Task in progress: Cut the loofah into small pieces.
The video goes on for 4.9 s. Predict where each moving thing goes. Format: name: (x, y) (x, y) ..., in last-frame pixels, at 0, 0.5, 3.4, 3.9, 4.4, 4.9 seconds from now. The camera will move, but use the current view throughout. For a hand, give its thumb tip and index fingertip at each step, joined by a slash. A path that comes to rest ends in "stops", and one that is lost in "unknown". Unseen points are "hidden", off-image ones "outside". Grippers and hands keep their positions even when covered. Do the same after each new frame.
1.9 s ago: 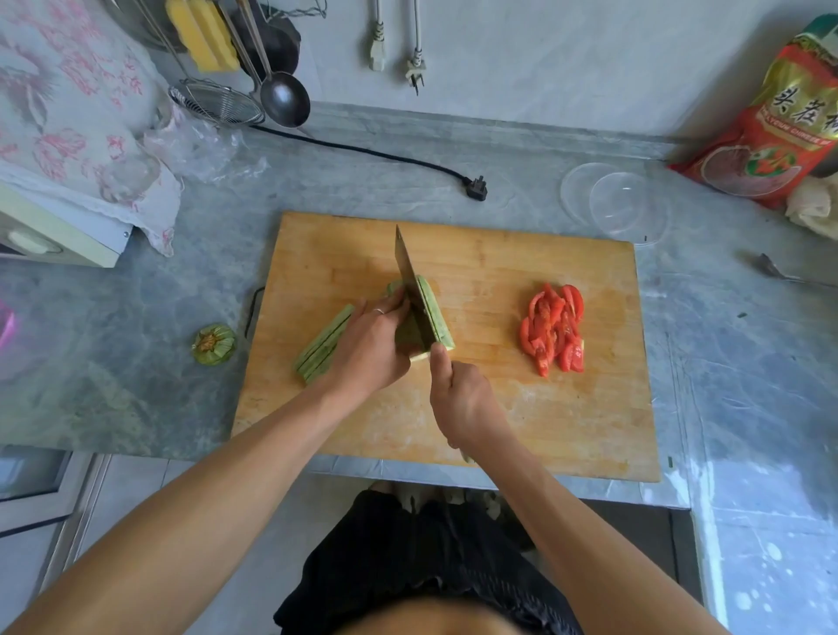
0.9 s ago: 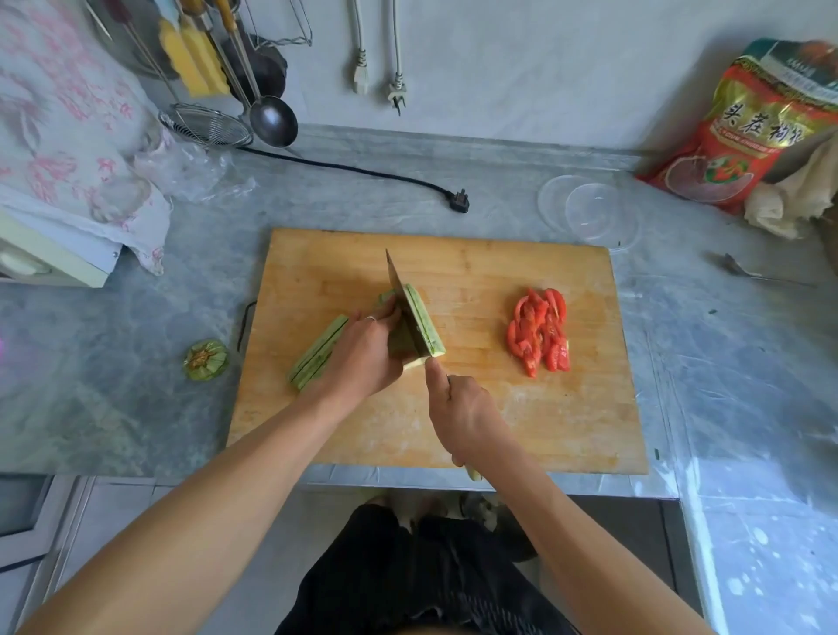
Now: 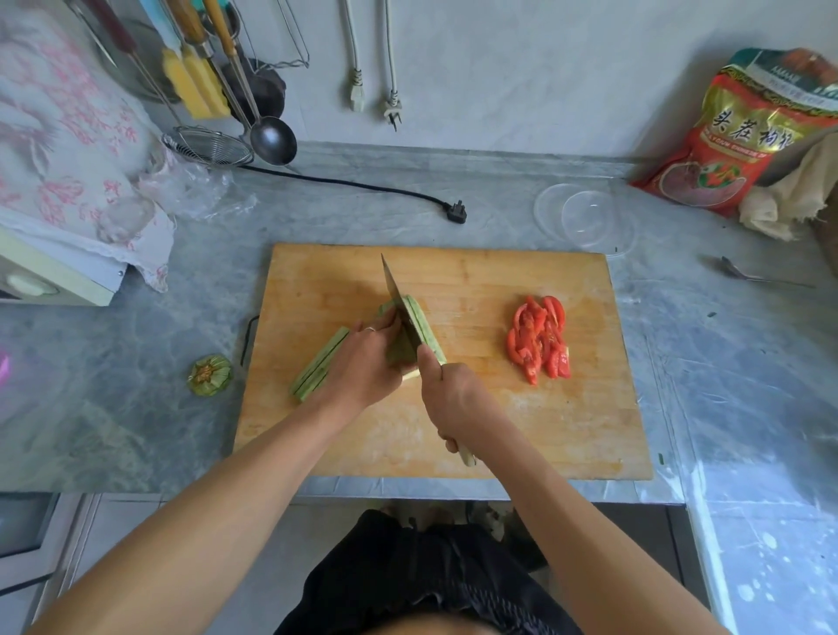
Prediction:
kitchen cleaver: (405, 312) (407, 310) (391, 325) stops
left hand: (417, 353)/(414, 325) (411, 360)/(403, 309) (395, 367)/(400, 328) (392, 369)/(397, 328) (392, 368)/(397, 326) (388, 366)/(392, 319)
right hand: (423, 352)/(430, 397) (421, 351)/(422, 397) (411, 371)/(419, 418) (411, 369)/(423, 419) (414, 374)/(430, 423) (413, 367)/(426, 424)

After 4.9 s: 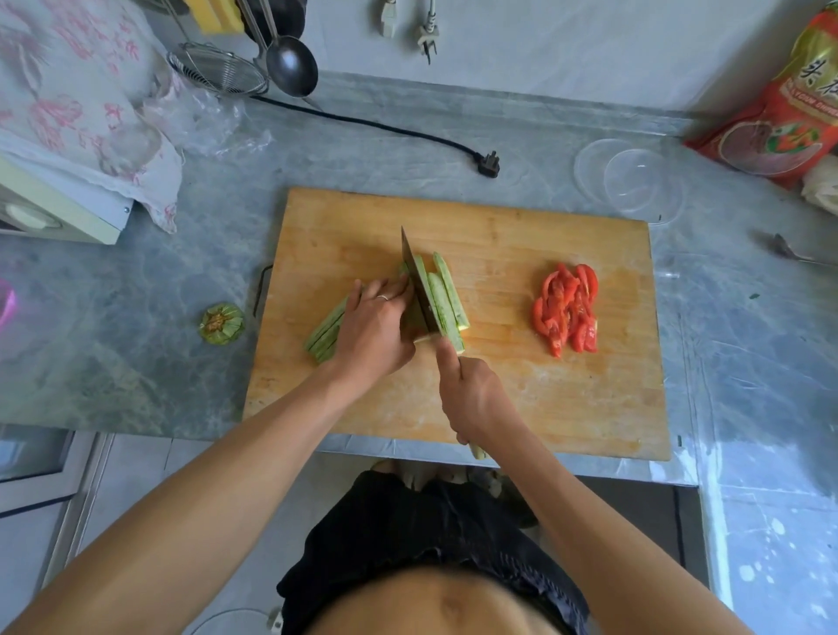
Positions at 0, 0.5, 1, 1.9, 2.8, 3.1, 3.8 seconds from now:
kitchen cleaver: (422, 291) (412, 265) (415, 286) (421, 271) (492, 280) (491, 278) (479, 250)
green loofah section: (428, 301) (428, 298) (432, 305) (431, 300) (429, 294) (422, 301) (405, 260)
left hand: (408, 329)/(414, 281) (407, 330)/(415, 285) (414, 328)/(416, 282) (417, 327)/(417, 288) (451, 328)/(444, 271) (399, 311)/(445, 276) (407, 287)/(409, 233)
right hand: (437, 334)/(446, 393) (420, 312)/(423, 361) (427, 335)/(428, 381) (441, 308)/(437, 360) (504, 319)/(494, 364) (502, 318)/(494, 364) (490, 288)/(479, 337)

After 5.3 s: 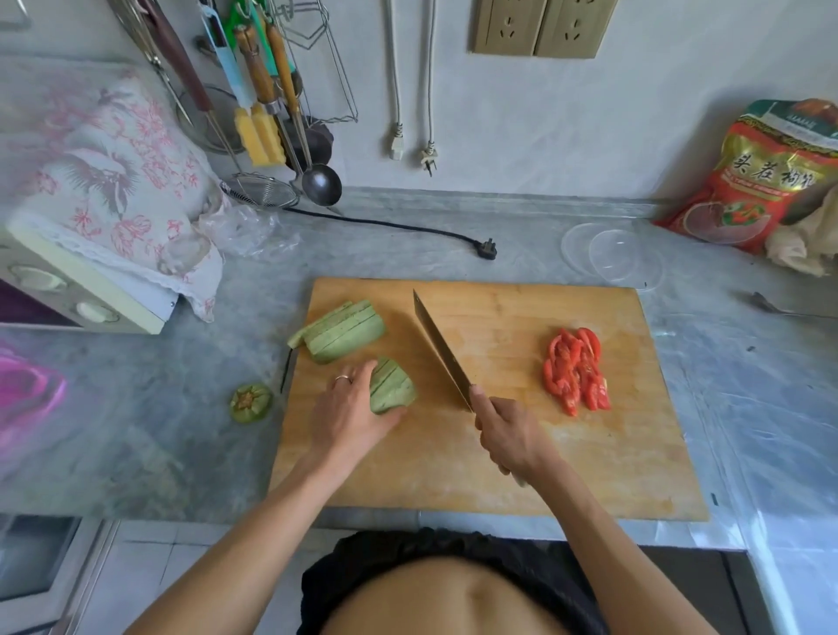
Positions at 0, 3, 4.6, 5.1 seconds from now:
kitchen cleaver: (448, 356) (441, 363) (441, 372) (445, 369)
green loofah section: (381, 390) (428, 387) (430, 391) (432, 396)
left hand: (408, 407)/(373, 359) (428, 401)/(421, 373) stops
right hand: (472, 383)/(482, 430) (467, 395)/(497, 438) (468, 405)/(495, 447) (476, 402)/(509, 448)

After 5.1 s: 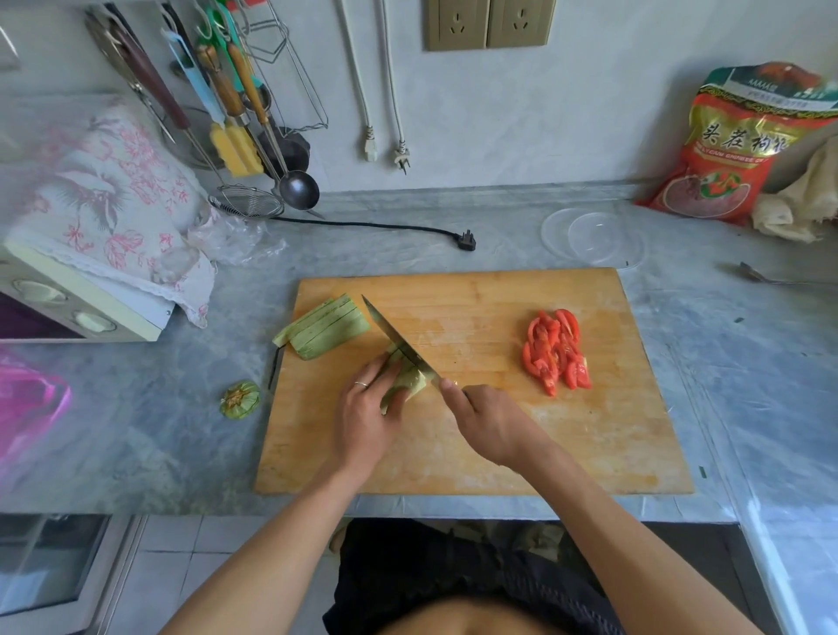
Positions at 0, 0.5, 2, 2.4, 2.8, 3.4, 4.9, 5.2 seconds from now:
kitchen cleaver: (409, 350) (404, 355) (408, 362) (398, 350) (407, 359) (401, 362) (391, 355) (409, 353)
right hand: (440, 379)/(474, 422) (441, 386)/(459, 421) (435, 394)/(460, 435) (423, 381)/(453, 419) (442, 388)/(482, 432) (440, 391)/(467, 436) (415, 384)/(439, 426) (439, 368)/(453, 418)

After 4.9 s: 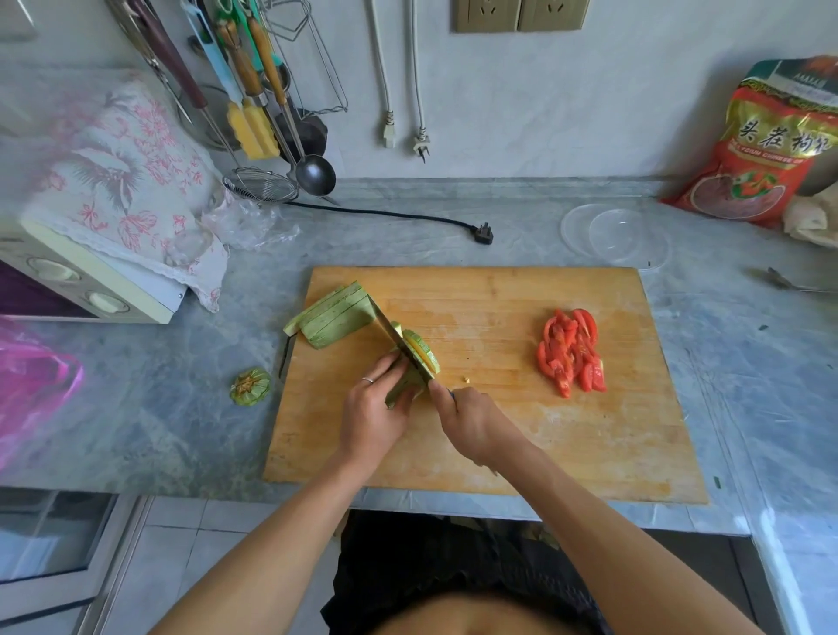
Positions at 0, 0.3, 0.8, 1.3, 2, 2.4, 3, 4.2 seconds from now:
kitchen cleaver: (406, 348) (424, 348) (416, 356) (411, 355) (405, 359) (401, 356) (423, 363) (401, 368)
right hand: (429, 380)/(451, 423) (454, 364)/(466, 415) (452, 385)/(489, 432) (446, 386)/(480, 438) (434, 393)/(451, 433) (427, 390)/(458, 429) (454, 383)/(469, 435) (465, 425)/(447, 400)

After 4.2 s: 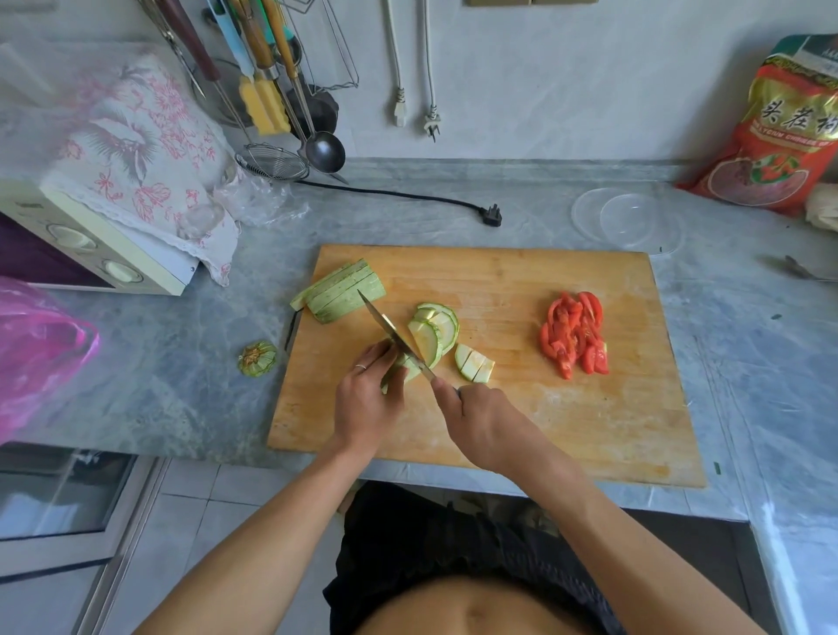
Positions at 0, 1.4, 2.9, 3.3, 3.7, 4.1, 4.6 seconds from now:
kitchen cleaver: (402, 343) (422, 344) (395, 347) (402, 355) (414, 346) (403, 339) (394, 352)
right hand: (463, 400)/(446, 377) (449, 364)/(460, 415) (429, 382)/(445, 425) (435, 391)/(455, 432) (445, 365)/(460, 417) (440, 364)/(471, 409) (431, 382)/(458, 431)

